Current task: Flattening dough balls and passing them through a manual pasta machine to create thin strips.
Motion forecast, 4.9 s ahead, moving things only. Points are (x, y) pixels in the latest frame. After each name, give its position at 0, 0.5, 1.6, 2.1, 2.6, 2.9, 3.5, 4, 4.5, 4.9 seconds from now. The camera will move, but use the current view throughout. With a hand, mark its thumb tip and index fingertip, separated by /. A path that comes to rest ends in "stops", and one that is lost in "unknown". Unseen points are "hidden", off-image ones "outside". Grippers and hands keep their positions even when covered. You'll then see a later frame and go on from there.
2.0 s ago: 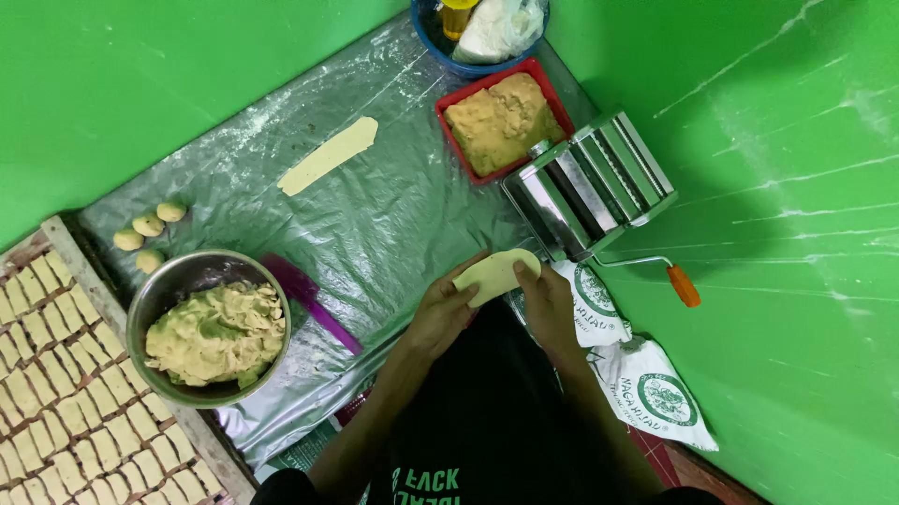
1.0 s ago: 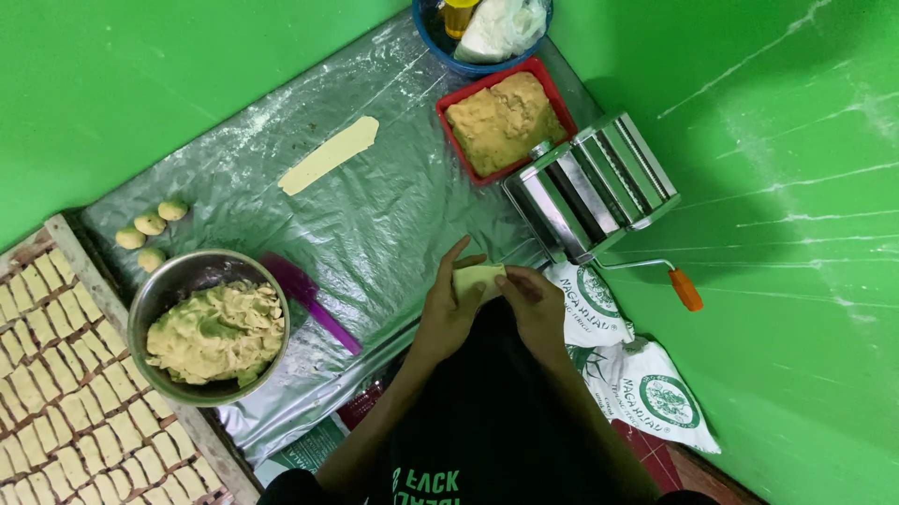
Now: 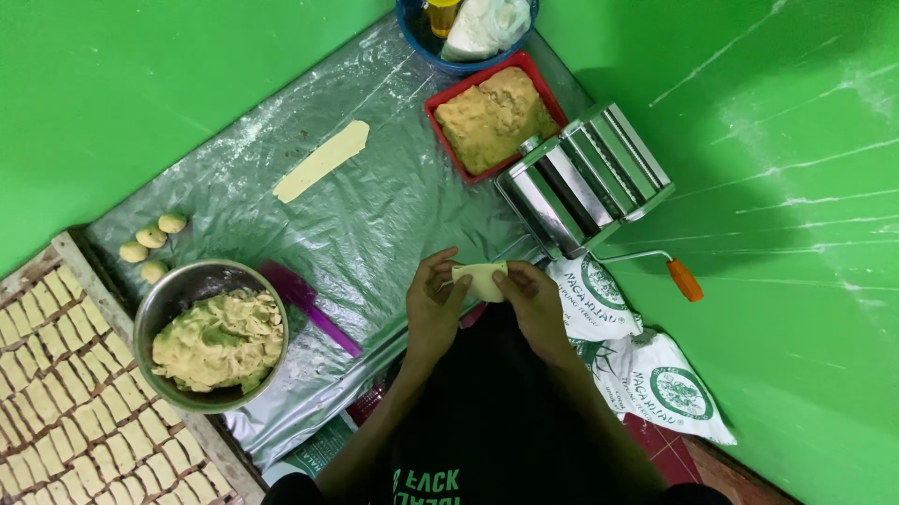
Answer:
flattened dough piece: (480, 279) (487, 276) (488, 282) (493, 285) (502, 288) (501, 286) (499, 288) (499, 284) (506, 285) (531, 281)
left hand: (470, 278)/(457, 252) (466, 273)/(465, 262) (486, 298)/(498, 289) (504, 304)/(506, 297) (507, 311)/(508, 301) (499, 300)/(506, 298) (502, 303)/(505, 299) (495, 295)/(499, 296) (505, 308)/(504, 300) (518, 297)/(525, 299)
right hand: (494, 275)/(493, 268) (500, 275)/(496, 265) (487, 290)/(501, 276) (491, 291)/(489, 286) (501, 269)/(492, 285) (501, 273)/(487, 270) (508, 266)/(484, 269) (488, 283)/(481, 271) (488, 290)/(486, 275) (516, 285)/(511, 271)

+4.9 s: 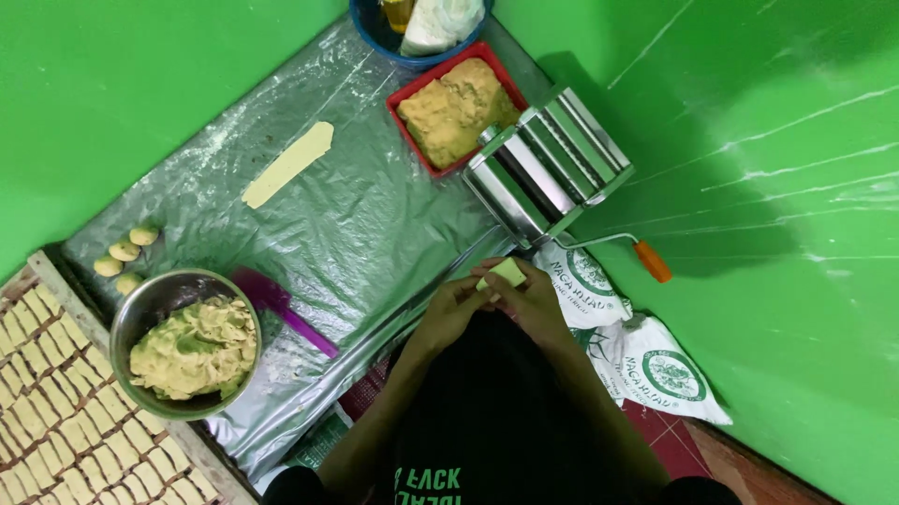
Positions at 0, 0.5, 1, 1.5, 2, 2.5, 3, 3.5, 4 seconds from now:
flattened dough piece: (503, 274) (542, 265) (557, 194) (529, 163) stops
pasta machine crank with orange handle: (652, 261) (652, 261) (652, 261) (652, 261) (652, 261) (638, 244) (595, 252) (560, 271) (543, 308)
left hand: (492, 291)/(500, 291) (530, 275)/(538, 280) (512, 215)/(510, 204) (519, 177)/(520, 150) (518, 175)/(513, 141) (537, 171)/(527, 130) (532, 175)/(531, 135) (526, 172)/(523, 135) (534, 176)/(527, 140)
right hand: (484, 278)/(482, 265) (538, 259)/(523, 252) (547, 192)/(548, 183) (515, 166)/(521, 153) (595, 178)/(602, 156) (611, 229)/(618, 220) (572, 234)/(582, 246) (536, 264)/(548, 272) (512, 300)/(532, 315)

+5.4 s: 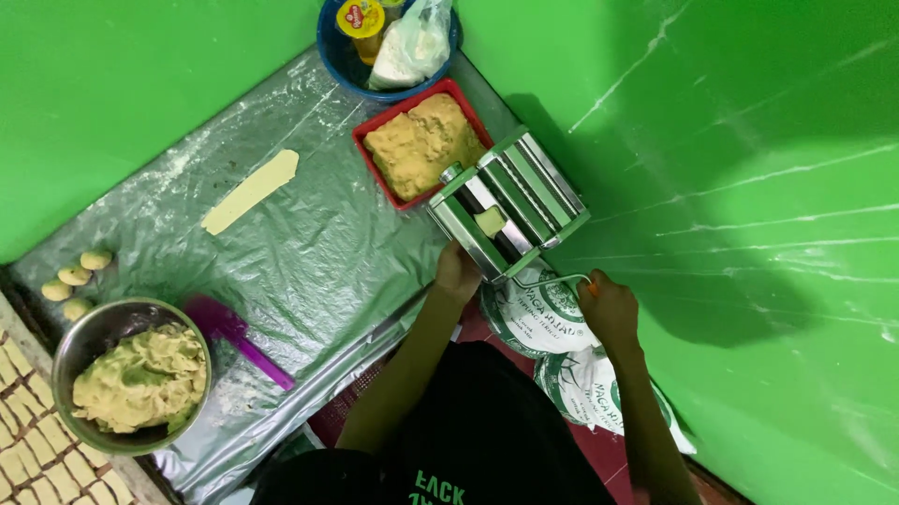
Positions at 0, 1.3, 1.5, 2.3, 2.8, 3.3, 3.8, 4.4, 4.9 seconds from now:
flattened dough piece: (489, 222) (486, 220) (485, 227) (458, 249) (454, 243) (461, 254) (462, 253) (454, 255) (457, 259)
pasta machine crank with orange handle: (600, 296) (529, 360) (555, 361) (611, 300) (609, 293) (594, 293) (544, 323) (569, 361) (634, 296)
left hand: (463, 235)/(476, 231) (462, 230)/(462, 227) (456, 235)/(459, 233) (441, 247)/(450, 241) (457, 242)/(454, 238) (455, 252)/(453, 251) (450, 254)/(453, 251) (438, 260)/(440, 255) (427, 265)/(434, 261)
right hand: (580, 286)/(591, 294) (504, 353)/(518, 369) (530, 354)/(542, 366) (591, 286)/(606, 294) (588, 279)/(603, 290) (575, 279)/(583, 291) (523, 310)/(529, 316) (543, 347)/(553, 341) (610, 284)/(625, 294)

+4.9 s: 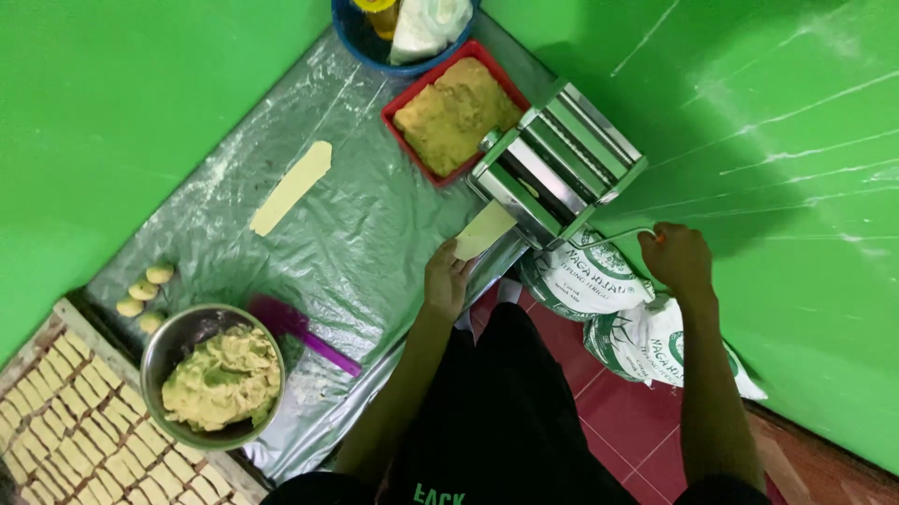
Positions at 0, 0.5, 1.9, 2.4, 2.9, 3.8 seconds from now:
flattened dough piece: (483, 230) (480, 229) (322, 222) (305, 213) (301, 210) (305, 197)
pasta machine crank with orange handle: (670, 248) (579, 296) hidden (566, 275) stops
left hand: (453, 239)/(458, 235) (443, 243)/(453, 239) (278, 242)/(282, 239) (264, 237)/(262, 236) (255, 239)/(252, 238) (314, 284)/(312, 279)
right hand: (642, 239)/(658, 248) (559, 292)/(568, 302) (320, 176)/(324, 177) (307, 168)/(311, 166) (307, 167)/(304, 161) (320, 230)/(309, 225)

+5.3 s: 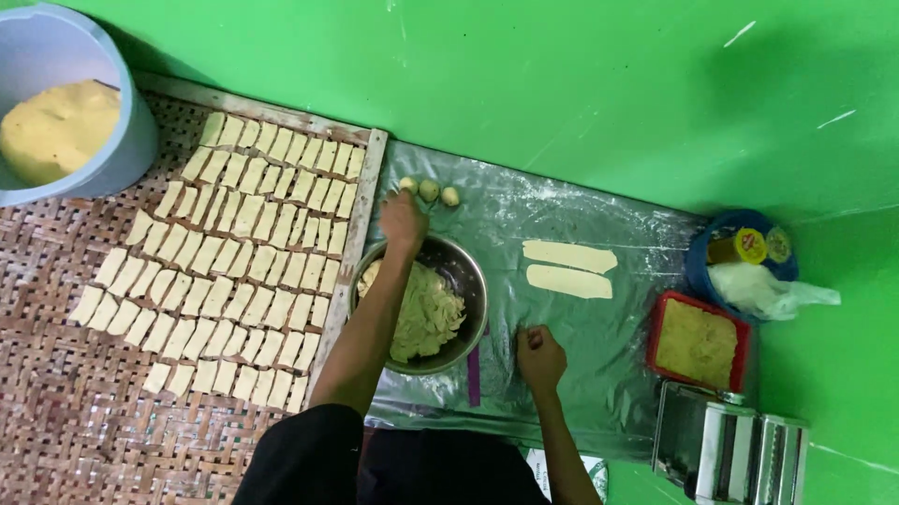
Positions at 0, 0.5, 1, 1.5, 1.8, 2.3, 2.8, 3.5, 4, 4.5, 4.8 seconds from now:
small dough ball: hidden (453, 233) (543, 413) outside outside outside outside outside outside outside outside
left hand: (415, 212)/(408, 203) (461, 229)/(459, 231) (551, 416)/(546, 395) outside outside outside outside outside outside outside outside
right hand: (524, 332)/(529, 339) (530, 337)/(528, 334) (515, 416)/(535, 365) outside/(636, 495) outside outside outside outside outside outside outside

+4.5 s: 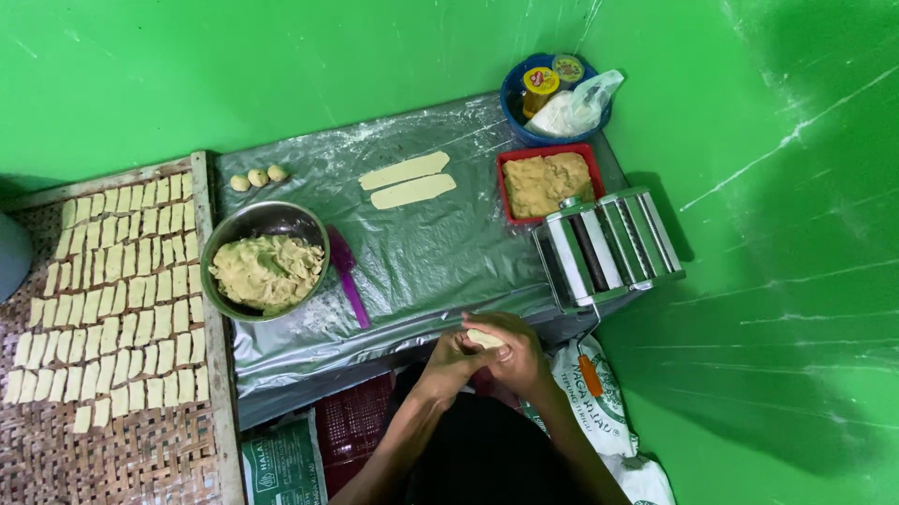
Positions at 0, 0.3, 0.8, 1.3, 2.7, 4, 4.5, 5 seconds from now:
small dough ball: (486, 339) (485, 339) (485, 338) (493, 334) (480, 314) (470, 312) (487, 317) (487, 316)
left hand: (506, 342)/(493, 353) (501, 343)/(494, 348) (496, 341)/(495, 343) (484, 320)/(484, 323) (488, 317)/(484, 316) (486, 315)/(480, 303) (489, 322)/(483, 313) (490, 319)/(483, 310)
right hand: (474, 339)/(464, 324) (478, 336)/(466, 325) (472, 338)/(463, 318) (473, 337)/(471, 305) (478, 345)/(485, 295) (487, 321)/(491, 311) (500, 316)/(499, 316) (497, 317)/(497, 318)

